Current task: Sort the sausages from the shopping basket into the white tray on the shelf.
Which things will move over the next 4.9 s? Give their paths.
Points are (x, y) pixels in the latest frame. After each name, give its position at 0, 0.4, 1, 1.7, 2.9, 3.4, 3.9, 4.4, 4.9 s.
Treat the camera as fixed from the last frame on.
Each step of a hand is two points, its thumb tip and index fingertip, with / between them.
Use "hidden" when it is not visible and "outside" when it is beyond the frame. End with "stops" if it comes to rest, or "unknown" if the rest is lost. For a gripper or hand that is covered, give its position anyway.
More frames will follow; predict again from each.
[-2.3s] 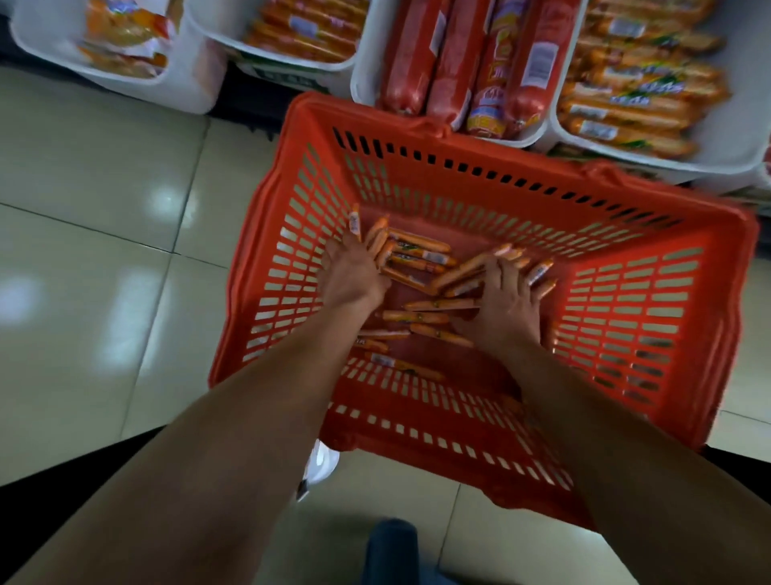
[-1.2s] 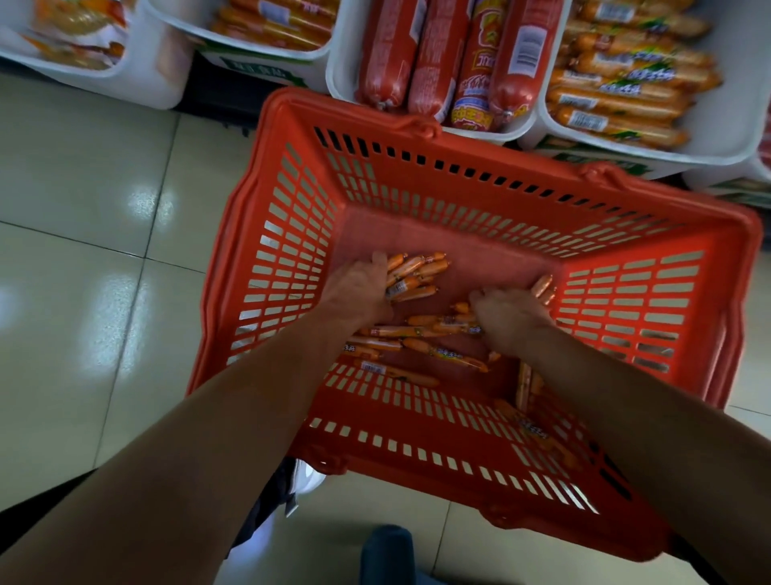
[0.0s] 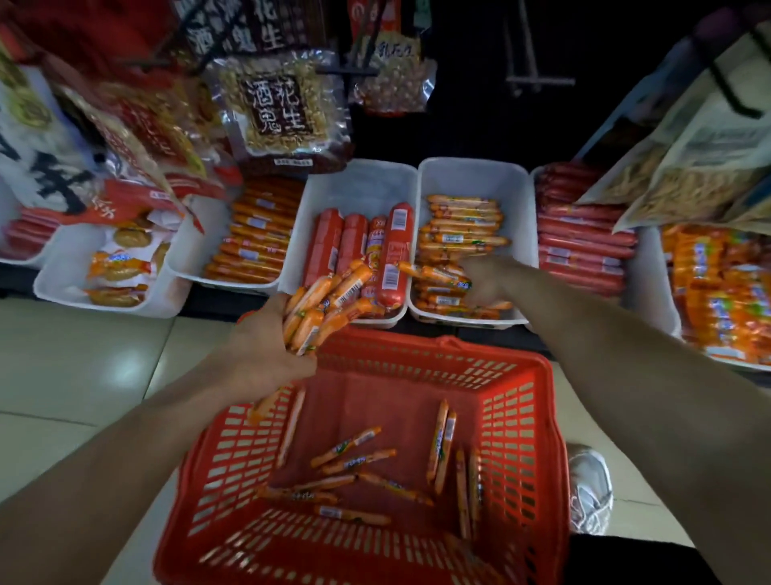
bunch of thin orange sausages: (323, 308) (460, 231) (453, 277) hidden hidden hidden hidden hidden hidden
bunch of thin orange sausages: (443, 279) (487, 285) (477, 287) hidden hidden hidden hidden hidden hidden
bunch of thin orange sausages: (343, 456) (343, 456) (343, 456) (343, 456) (343, 456) (358, 448) (353, 443) (351, 427) (326, 411)
bunch of thin orange sausages: (451, 456) (451, 456) (451, 456) (451, 456) (451, 456) (401, 426) (414, 445) (406, 450) (387, 406)
left hand: (316, 362)/(307, 319) (437, 277)/(431, 234) (444, 304)/(463, 252) (459, 265)/(460, 244) (338, 500)/(311, 411) (347, 471)/(346, 411) (344, 474)/(330, 436) (334, 463)/(324, 431) (325, 440)/(311, 423)
right hand: (465, 305)/(459, 279) (506, 287)/(500, 267) (473, 303)/(470, 252) (471, 270)/(471, 251) (427, 470)/(463, 438) (393, 466)/(418, 421) (422, 498)/(446, 457) (420, 496)/(429, 471) (376, 423)/(402, 407)

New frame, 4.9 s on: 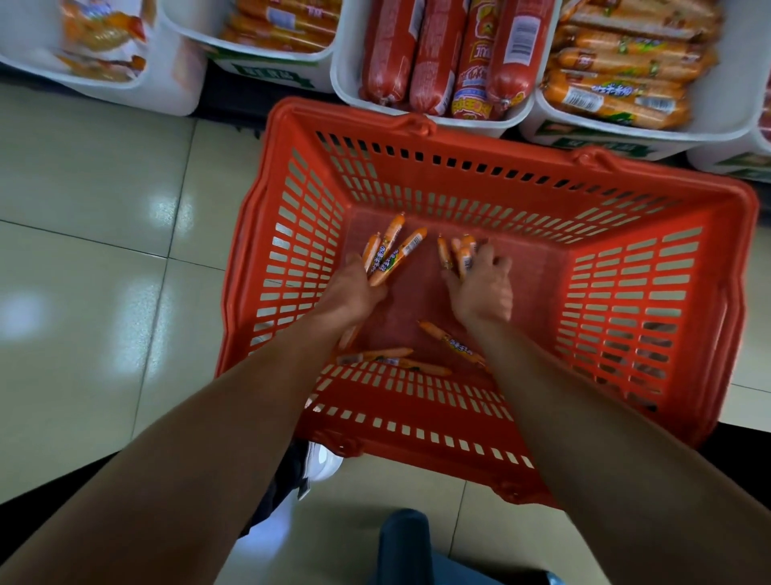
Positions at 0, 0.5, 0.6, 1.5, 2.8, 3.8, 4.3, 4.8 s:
bunch of thin orange sausages: (383, 256) (376, 241) (378, 239) (425, 28) outside hidden hidden hidden
bunch of thin orange sausages: (460, 256) (471, 272) (462, 285) (592, 55) (631, 39) hidden hidden hidden
left hand: (384, 287)/(366, 267) (380, 270)/(361, 253) (379, 271)/(359, 256) (418, 89)/(399, 40) outside (662, 63)/(657, 1) (676, 56)/outside (657, 1)/outside
right hand: (443, 274)/(476, 259) (456, 299)/(492, 281) (456, 314)/(487, 289) (617, 101)/(599, 21) (673, 19)/(639, 12) (684, 82)/(680, 6) (672, 33)/outside (654, 69)/outside

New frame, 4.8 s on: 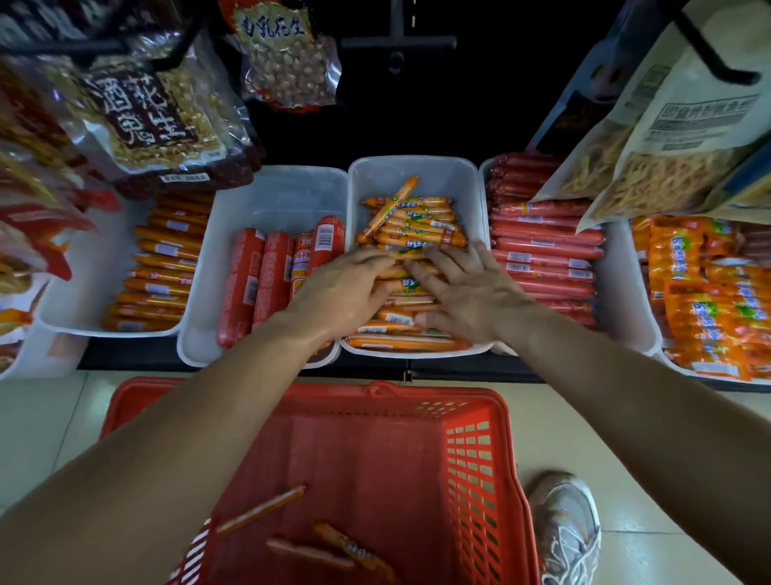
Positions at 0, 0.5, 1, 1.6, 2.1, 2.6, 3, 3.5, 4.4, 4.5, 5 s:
thin orange sausage: (260, 509) (260, 509) (260, 509) (275, 514) (248, 479) (241, 385) (414, 296) hidden hidden hidden hidden
pair of thin orange sausages: (335, 552) (335, 552) (335, 552) (320, 548) (353, 509) (417, 313) (444, 256) hidden hidden hidden hidden
left hand: (396, 279)/(400, 247) (397, 317)/(399, 264) (217, 566)/(214, 534) (248, 523)/(257, 500) (224, 514)/(223, 489) (219, 398)/(219, 399) (393, 304)/(396, 289) (351, 254)/(357, 246) (446, 291)/(431, 244) (440, 257)/(431, 222) (440, 252)/(431, 209)
right hand: (415, 313)/(409, 255) (429, 293)/(427, 248) (321, 535)/(331, 483) (334, 551)/(336, 523) (380, 537)/(366, 510) (428, 319)/(415, 294) (471, 272)/(468, 252) (427, 299)/(412, 259) (472, 307)/(474, 263) stops

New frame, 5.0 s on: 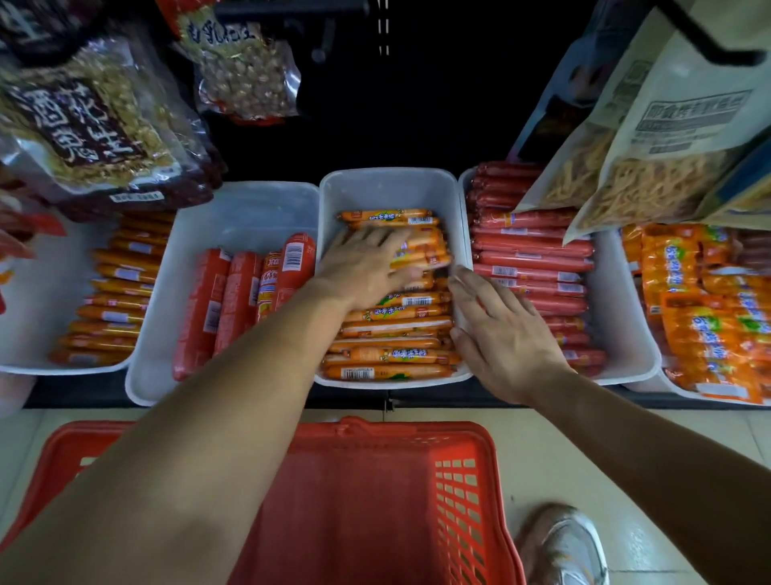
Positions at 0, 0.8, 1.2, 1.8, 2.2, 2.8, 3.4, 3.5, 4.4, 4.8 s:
left hand: (419, 269)/(408, 223) (427, 358)/(419, 286) (424, 333)/(421, 262) (430, 278)/(395, 232) (399, 254)/(355, 228) (393, 234)/(357, 213) (377, 209)/(367, 209) (373, 207)/(368, 208) (377, 238)/(362, 231) (380, 219)/(363, 217)
right hand: (455, 326)/(452, 278) (456, 329)/(451, 281) (455, 329)/(450, 280) (455, 330)/(452, 278) (422, 306)/(430, 243) (410, 313)/(401, 210) (397, 268)/(412, 211) (393, 259)/(410, 209) (395, 263)/(402, 228) (395, 266)/(394, 221)

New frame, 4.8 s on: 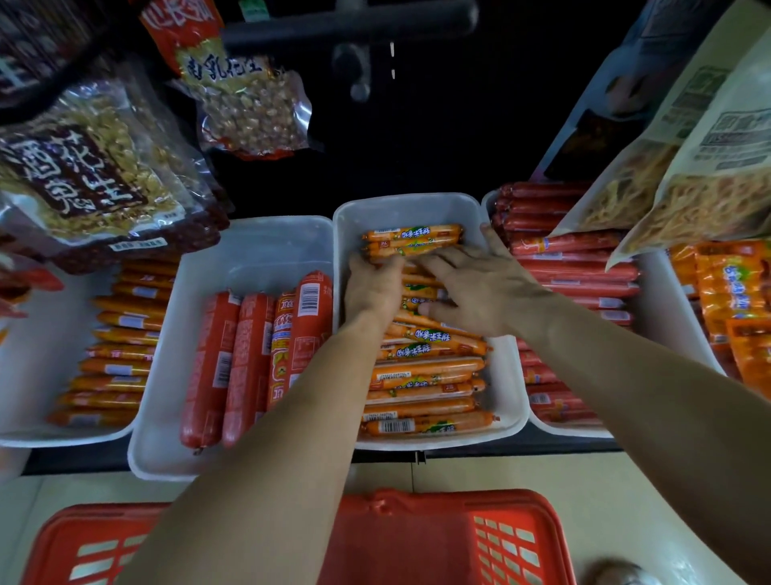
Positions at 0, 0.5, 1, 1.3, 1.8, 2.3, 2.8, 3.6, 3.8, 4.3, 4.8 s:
left hand: (400, 251)/(380, 248) (401, 243)/(397, 233) (408, 315)/(403, 306) (405, 345)/(397, 328) (332, 357)/(336, 311) (331, 374)/(342, 335) (258, 380)/(270, 343) (322, 394)/(334, 353) (417, 386)/(395, 364) (464, 421)/(379, 340) (454, 416)/(382, 335)
right hand: (420, 302)/(415, 251) (423, 291)/(421, 252) (433, 325)/(415, 276) (422, 368)/(406, 311) (409, 377)/(390, 313) (426, 310)/(407, 257) (355, 385)/(348, 376) (405, 373)/(376, 358) (446, 378)/(423, 353) (453, 376)/(440, 354) (466, 367)/(461, 349)

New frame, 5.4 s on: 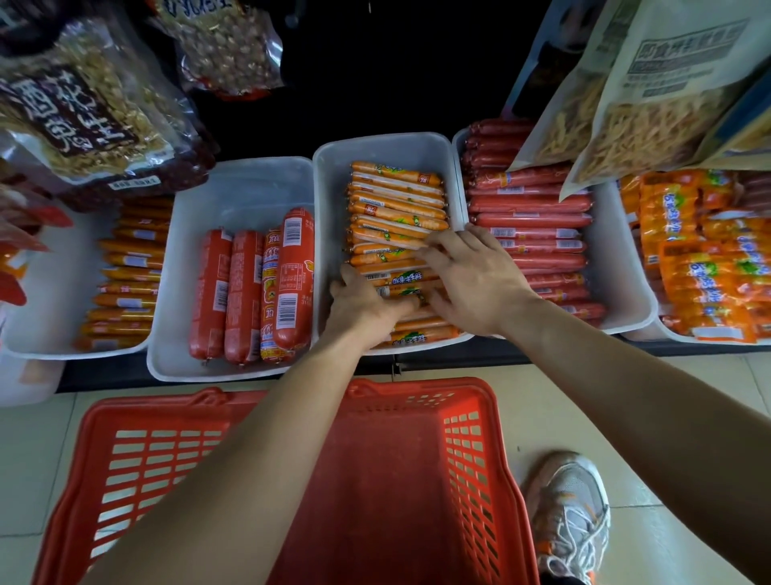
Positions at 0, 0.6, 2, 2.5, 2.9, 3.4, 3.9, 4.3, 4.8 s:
thick red sausage: (211, 294) (211, 294) (201, 281) (212, 273) (194, 269) (195, 282) (195, 272) (198, 276) (215, 321)
thick red sausage: (245, 297) (245, 297) (240, 293) (258, 279) (242, 280) (248, 277) (237, 292) (237, 288) (247, 297)
thick red sausage with barcode: (293, 279) (293, 279) (283, 278) (285, 270) (284, 272) (288, 280) (287, 293) (288, 292) (303, 292)
left hand: (423, 299)/(361, 266) (389, 251)/(362, 229) (225, 339)/(207, 282) (258, 324)/(252, 267) (236, 306)/(231, 254) (272, 322)/(270, 269) (230, 320)/(231, 275) (248, 326)/(227, 269) (230, 262)/(209, 221)
right hand: (429, 291)/(423, 253) (434, 244)/(385, 214) (282, 323)/(286, 264) (267, 309)/(278, 245) (263, 309)/(278, 244) (267, 309)/(284, 246) (272, 327)/(277, 271) (277, 317)/(288, 257) (247, 257)/(275, 222)

